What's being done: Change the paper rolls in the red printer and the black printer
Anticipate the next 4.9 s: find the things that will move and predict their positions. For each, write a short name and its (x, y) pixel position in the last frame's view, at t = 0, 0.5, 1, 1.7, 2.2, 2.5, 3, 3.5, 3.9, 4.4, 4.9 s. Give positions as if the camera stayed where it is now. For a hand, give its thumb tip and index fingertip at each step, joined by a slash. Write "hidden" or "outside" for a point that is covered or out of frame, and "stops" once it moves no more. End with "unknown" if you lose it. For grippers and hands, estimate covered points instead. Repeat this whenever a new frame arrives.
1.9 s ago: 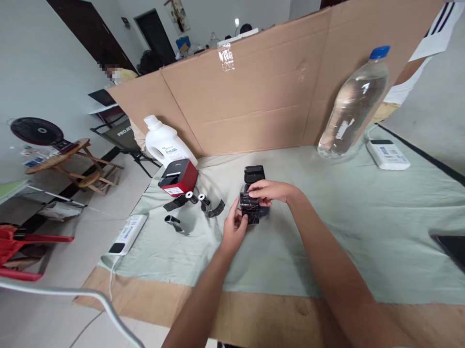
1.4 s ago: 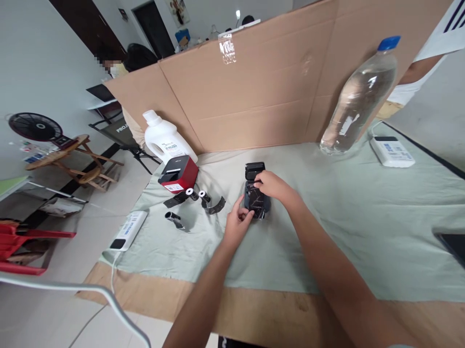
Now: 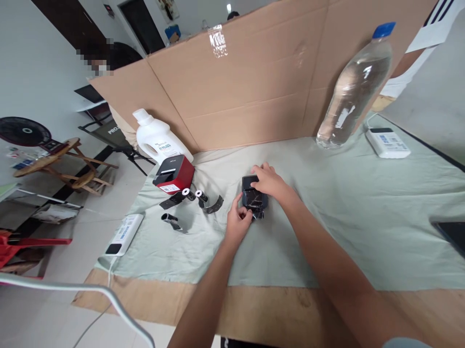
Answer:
black printer: (254, 196) (251, 196) (302, 175) (364, 169) stops
red printer with black lid: (174, 175) (174, 175) (174, 175) (174, 175) (174, 174) (174, 171) (243, 176) (248, 184) stops
left hand: (253, 209)/(243, 193) (251, 216)/(245, 201) (251, 223)/(257, 215) (230, 213)/(235, 207) (153, 174)/(157, 174) (159, 172)/(160, 168) (224, 185)/(225, 175) (227, 193)/(230, 182) (229, 197)/(231, 190) (230, 194)/(232, 193) (230, 195)/(232, 194)
right hand: (253, 183)/(251, 177) (241, 195)/(250, 172) (299, 184)/(309, 163) (306, 172)/(317, 150) (184, 182)/(184, 168) unknown

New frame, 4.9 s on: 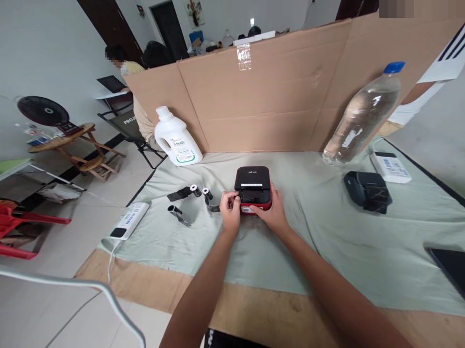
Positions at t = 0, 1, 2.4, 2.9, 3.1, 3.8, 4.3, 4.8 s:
left hand: (237, 197)/(238, 196) (236, 196)/(238, 194) (236, 196)/(231, 190) (236, 196)/(229, 192) (236, 196)/(230, 192) (236, 196)/(230, 192) (231, 198)/(231, 192) (234, 199)/(241, 199)

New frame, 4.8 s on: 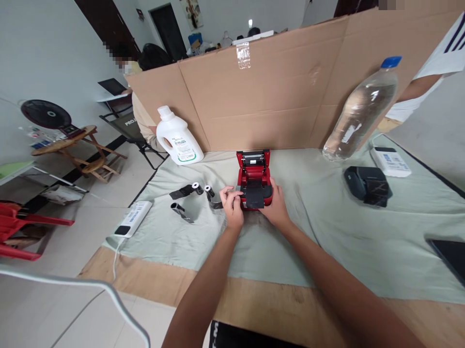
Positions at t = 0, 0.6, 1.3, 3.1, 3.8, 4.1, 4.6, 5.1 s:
red printer with black lid: (254, 184) (254, 183) (254, 184) (255, 171) (249, 188) (252, 182) stops
wide black paper roll: (209, 192) (209, 192) (209, 192) (209, 192) (204, 173) (257, 174) (257, 182) (254, 188)
thin black paper roll: (254, 188) (254, 188) (254, 188) (192, 168) stops
left hand: (236, 195)/(243, 195) (238, 196)/(243, 195) (243, 193)/(243, 198) (245, 188)/(253, 190) (241, 191)/(241, 185) (245, 194)/(240, 183) (252, 201)/(258, 193) (246, 199)/(253, 194)
right hand: (255, 202)/(270, 177) (255, 202)/(269, 176) (262, 203)/(267, 177) (185, 168)/(187, 160) (208, 171)/(211, 168) (260, 172)/(261, 169) (256, 179)/(255, 176) (268, 159)/(269, 152)

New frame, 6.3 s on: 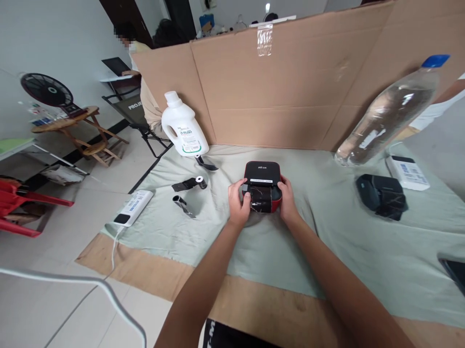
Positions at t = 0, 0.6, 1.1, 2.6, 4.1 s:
red printer with black lid: (262, 187) (261, 187) (260, 188) (263, 187) (193, 162)
thin black paper roll: (199, 159) (199, 159) hidden (199, 201) (199, 201)
right hand: (278, 183)/(277, 176) (279, 184)/(277, 177) (280, 184)/(277, 177) (268, 208)/(272, 192) (217, 171)/(221, 166)

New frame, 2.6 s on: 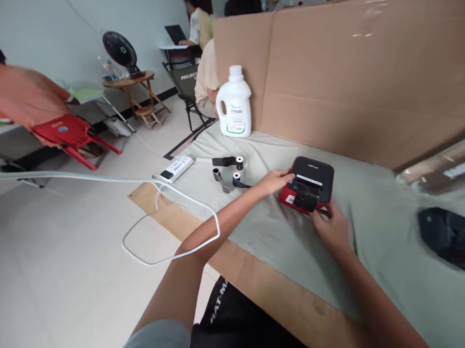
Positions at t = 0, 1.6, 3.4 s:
black printer: (443, 235) (443, 235) (301, 193)
red printer with black lid: (307, 186) (237, 142) (237, 142)
left hand: (294, 174)/(296, 171) (223, 133)/(220, 127) (302, 215)/(299, 188)
right hand: (310, 207)/(315, 194) (261, 157)/(264, 153) (307, 190)/(324, 181)

